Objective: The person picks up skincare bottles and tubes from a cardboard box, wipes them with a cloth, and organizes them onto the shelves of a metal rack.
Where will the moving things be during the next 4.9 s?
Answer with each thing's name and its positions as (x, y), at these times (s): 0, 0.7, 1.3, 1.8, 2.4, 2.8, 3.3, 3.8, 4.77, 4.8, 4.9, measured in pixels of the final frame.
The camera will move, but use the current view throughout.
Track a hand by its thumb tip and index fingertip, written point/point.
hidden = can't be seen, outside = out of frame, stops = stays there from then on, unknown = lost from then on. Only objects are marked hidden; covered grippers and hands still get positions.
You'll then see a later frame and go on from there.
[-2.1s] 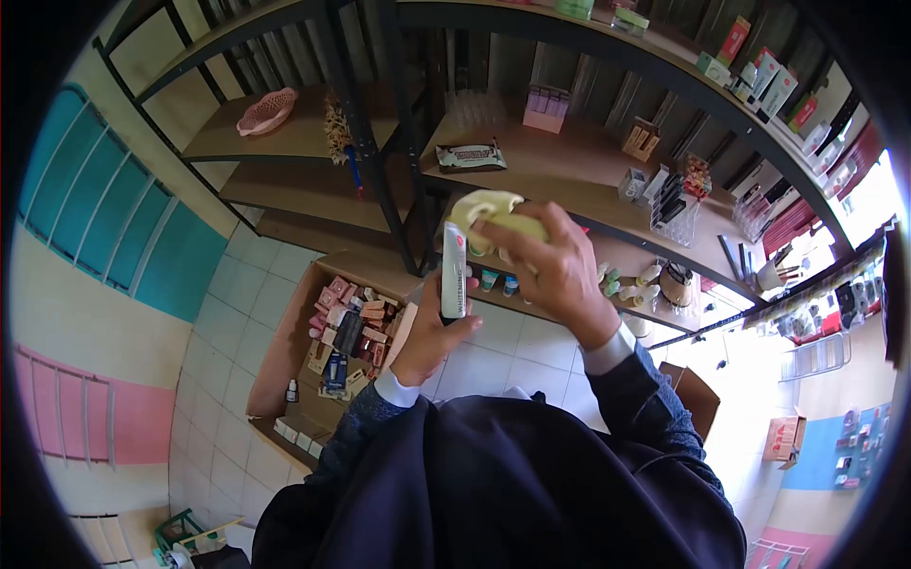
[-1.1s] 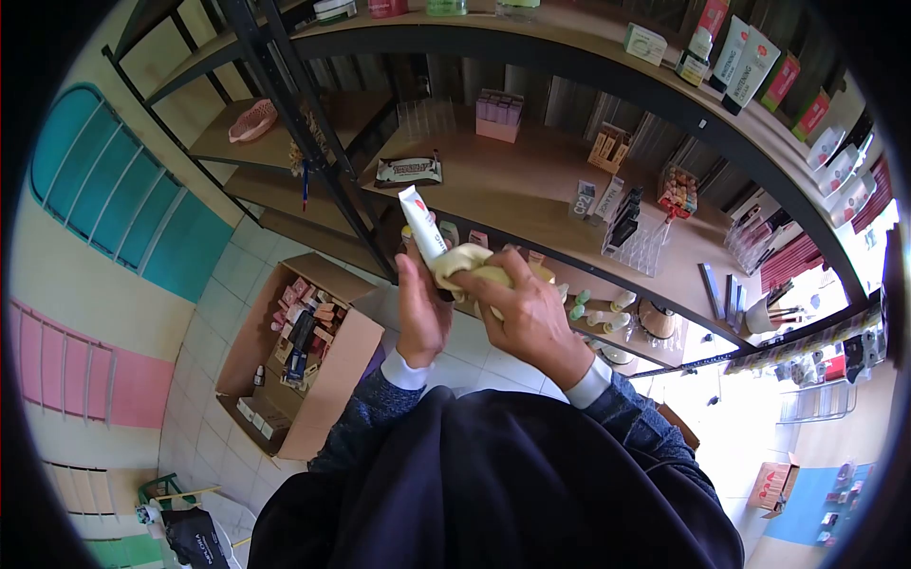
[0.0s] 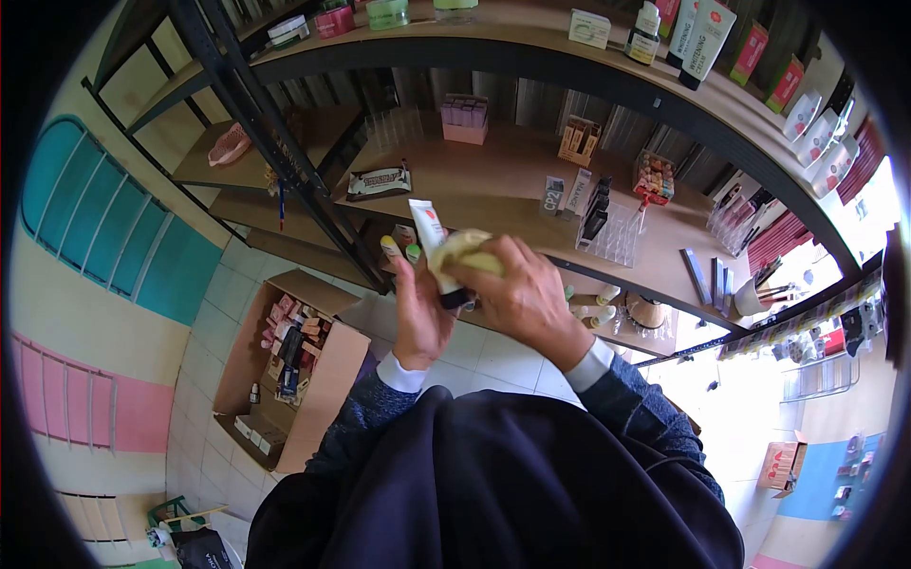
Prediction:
white tube with black cap: (436, 252) (432, 261) (431, 249) (442, 244) (451, 240) (426, 228) (522, 274) (824, 117) hidden hidden hidden
yellow cloth: (468, 255) (470, 264) (527, 273) (536, 271) (499, 262) (529, 261) (545, 301) (500, 298) (445, 307) stops
left hand: (386, 258)/(450, 234) (383, 269)/(450, 243) (436, 285)/(441, 240) (442, 281)/(453, 235) (450, 270)/(452, 231) (420, 241)/(454, 235) (515, 279)/(524, 259) (504, 312)/(498, 307) (446, 314)/(443, 318) stops
right hand: (484, 287)/(453, 270) (484, 299)/(459, 280) (535, 269)/(524, 244) (544, 266)/(536, 241) (508, 281)/(492, 253) (534, 271)/(531, 239) (529, 287)/(540, 260) (834, 122)/(832, 115) (686, 34)/(685, 28) stops

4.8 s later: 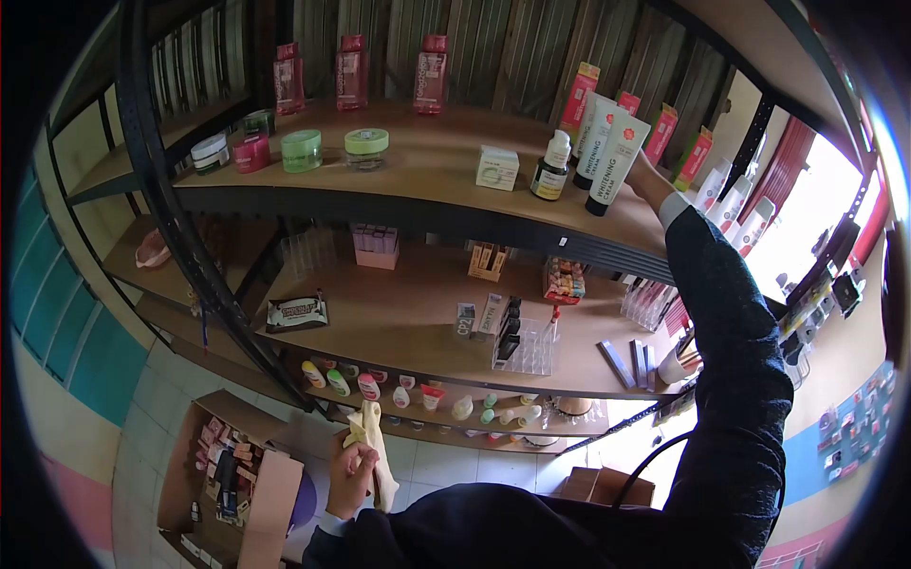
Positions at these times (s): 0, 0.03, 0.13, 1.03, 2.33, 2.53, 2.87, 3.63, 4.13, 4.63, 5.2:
yellow cloth: (373, 448) (373, 448) (373, 451) (343, 482) (212, 490) (198, 485) (154, 490) (264, 487) (392, 541) outside (423, 534)
white and green product carton: hidden hidden hidden hidden (195, 557) (168, 538) (124, 503) (235, 529) outside (434, 543) (444, 389)
left hand: (376, 456)/(373, 458) (375, 456)/(373, 458) (374, 457)/(372, 458) (328, 466)/(324, 457) (228, 554)/outside (208, 539)/(199, 544) (188, 506)/(169, 493) (217, 502)/(242, 482) (345, 534)/(365, 523) (348, 559)/(363, 550) (426, 540)/(427, 534)
right hand: (594, 143)/(594, 135) (594, 142)/(593, 136) (594, 142)/(589, 138) (712, 232)/(696, 231) (206, 479)/(213, 470) (196, 482)/(197, 469) (163, 496)/(152, 479) (272, 508)/(271, 492) (403, 529)/(411, 509) (490, 498)/(483, 493) (484, 375)/(490, 361)

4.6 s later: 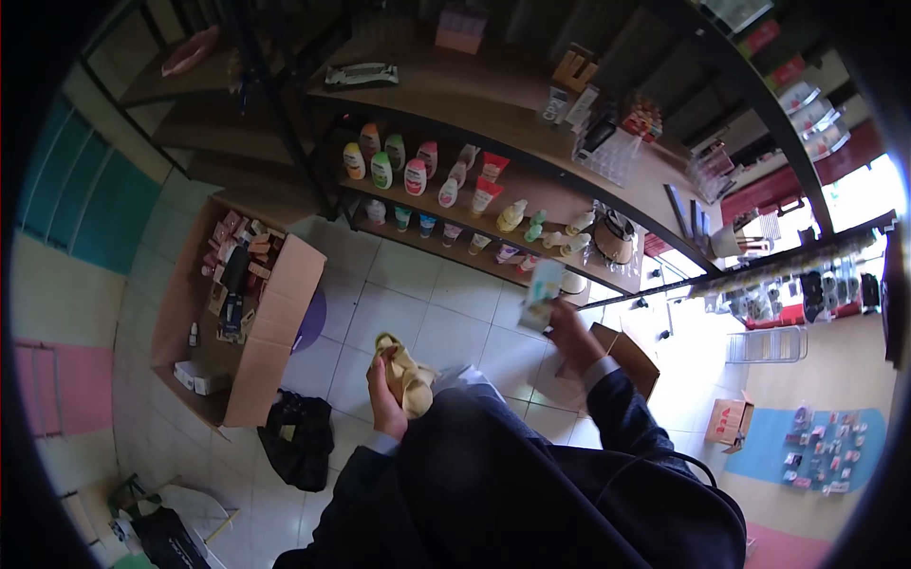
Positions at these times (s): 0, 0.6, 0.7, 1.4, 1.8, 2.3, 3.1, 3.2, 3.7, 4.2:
yellow cloth: (407, 377) (452, 346) (455, 342) (440, 333) (360, 284) (281, 283) (182, 318) (192, 307) (248, 276) (281, 252)
white and green product carton: (541, 296) (527, 176) (517, 175) stops
white and green product carton: (209, 383) (209, 383) (209, 383) (209, 383) (209, 383) (203, 377) (209, 308) (234, 326) (244, 271) (287, 279)
left hand: (374, 360)/(392, 350) (456, 353)/(456, 348) (463, 349)/(460, 345) (448, 342)/(439, 333) (379, 295)/(346, 287) (200, 374)/(183, 382) (208, 320)/(184, 307) (213, 316)/(191, 301) (207, 277)/(217, 263) (225, 258)/(255, 242)
right hand: (548, 302)/(537, 298) (537, 191)/(546, 179) (528, 188)/(537, 179) (560, 194)/(567, 182) (383, 263)/(374, 240) (284, 256)/(274, 263) (187, 319)/(177, 301) (196, 304)/(187, 286) (244, 267)/(251, 256) (284, 256)/(285, 237)

